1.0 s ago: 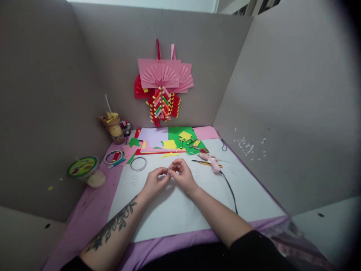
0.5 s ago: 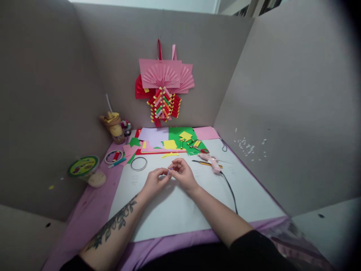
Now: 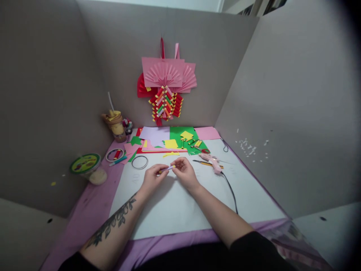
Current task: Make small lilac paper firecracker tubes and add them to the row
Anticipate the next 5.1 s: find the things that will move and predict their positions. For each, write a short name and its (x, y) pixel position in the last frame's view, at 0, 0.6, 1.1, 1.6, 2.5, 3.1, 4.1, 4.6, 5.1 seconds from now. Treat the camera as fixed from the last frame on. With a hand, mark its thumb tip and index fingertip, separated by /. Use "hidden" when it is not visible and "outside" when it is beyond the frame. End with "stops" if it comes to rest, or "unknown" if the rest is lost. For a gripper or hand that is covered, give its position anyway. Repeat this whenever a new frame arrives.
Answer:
lilac paper tube with yellow ends: (169, 169) (170, 168) (169, 164) (169, 165) (168, 162) (163, 166) (167, 170) (167, 156) (167, 159)
left hand: (167, 171)/(168, 168) (165, 170)/(169, 168) (161, 165)/(160, 164) (162, 166)/(160, 164) (161, 164)/(156, 160) (163, 166)/(158, 159) (166, 169)/(166, 168) (164, 155)/(164, 154) (161, 157)/(162, 156)

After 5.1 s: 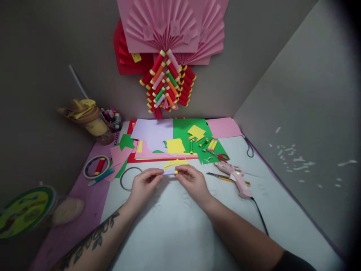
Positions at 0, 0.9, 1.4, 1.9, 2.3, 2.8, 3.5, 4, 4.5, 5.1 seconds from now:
lilac paper tube with yellow ends: (170, 172) (207, 140) (199, 140) stops
small yellow paper square: (196, 132) (196, 132) (196, 132) (194, 129) (205, 113) (200, 123) stops
bunch of green, pink and yellow paper tubes: (203, 144) (203, 144) (203, 144) (203, 144) (203, 144) (203, 144) (194, 139) (201, 142) hidden hidden
left hand: (162, 176)/(163, 173) (160, 174)/(159, 161) (159, 172)/(160, 169) (159, 172)/(161, 170) (159, 172)/(163, 171) stops
right hand: (177, 175)/(176, 169) (213, 144)/(208, 142) (199, 133)/(199, 136) (195, 137)/(196, 122) (206, 114)/(207, 113) (204, 138)/(209, 128) (183, 128)/(191, 124) (194, 132)/(189, 133) (191, 158)/(183, 138) (190, 158)/(182, 136)

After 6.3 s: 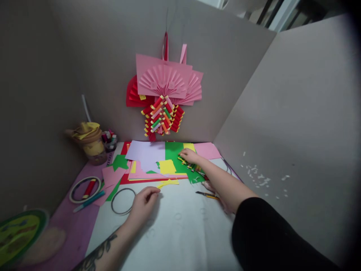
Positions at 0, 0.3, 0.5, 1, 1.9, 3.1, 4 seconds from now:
right hand: (180, 154)/(178, 155) (181, 166)/(179, 155) (181, 163)/(179, 152) (187, 170)/(189, 150) (188, 157)/(192, 145) (193, 160)/(194, 149) (206, 170)/(206, 168)

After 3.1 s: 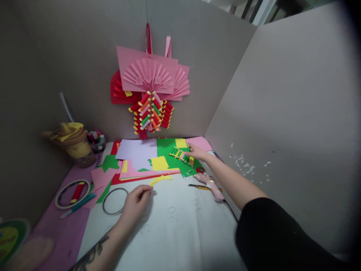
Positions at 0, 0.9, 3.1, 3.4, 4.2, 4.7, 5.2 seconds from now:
bunch of green, pink and yellow paper tubes: (182, 157) (182, 157) (179, 154) (179, 154) (180, 154) (176, 152) (173, 152)
right hand: (185, 155)/(185, 145) (197, 164)/(197, 162) (182, 163)/(184, 149) (181, 161)/(185, 147) (186, 166)/(185, 146) (175, 160)/(177, 143) (172, 159)/(175, 142)

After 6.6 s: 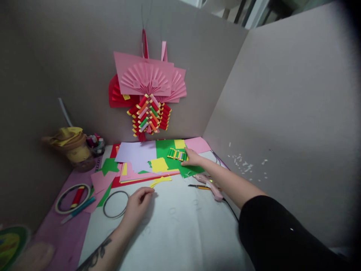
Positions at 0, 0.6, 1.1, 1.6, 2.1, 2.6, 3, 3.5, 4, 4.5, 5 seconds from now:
left hand: (151, 193)/(154, 192) (151, 194)/(153, 192) (151, 194)/(153, 193) (151, 194)/(154, 193) (151, 195)/(153, 192) (150, 194)/(152, 192) (151, 195)/(153, 192) (151, 194)/(153, 192) (149, 196)/(152, 193) (150, 195)/(153, 193) (143, 200)/(146, 200)
right hand: (182, 165)/(184, 148) (181, 161)/(182, 146) (186, 166)/(185, 148) (189, 162)/(187, 146) (208, 161)/(203, 157) (196, 163)/(190, 160) (192, 172)/(187, 171) (186, 166)/(185, 167) (183, 170)/(181, 172) (227, 176)/(224, 179) (219, 188)/(219, 193)

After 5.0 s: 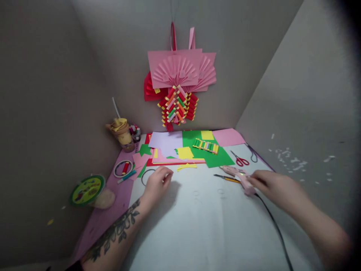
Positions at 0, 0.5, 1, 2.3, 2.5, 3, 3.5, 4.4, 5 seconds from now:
small lilac paper square: (170, 153) (170, 153) (170, 153) (169, 140) (179, 186) (181, 186) (177, 183) (178, 187) (178, 187)
left hand: (169, 175)/(172, 176) (151, 185)/(152, 186) (150, 184)/(152, 186) (148, 183)/(150, 185) (151, 182)/(152, 184) (161, 185)/(164, 186) (178, 209)/(183, 191) (118, 209)/(114, 214) unknown
right hand: (248, 179)/(249, 184) (184, 161)/(181, 159) (185, 159)/(180, 148) (172, 137)/(169, 136) (180, 176)/(176, 171) (186, 171)/(182, 171) (179, 184)/(176, 186) stops

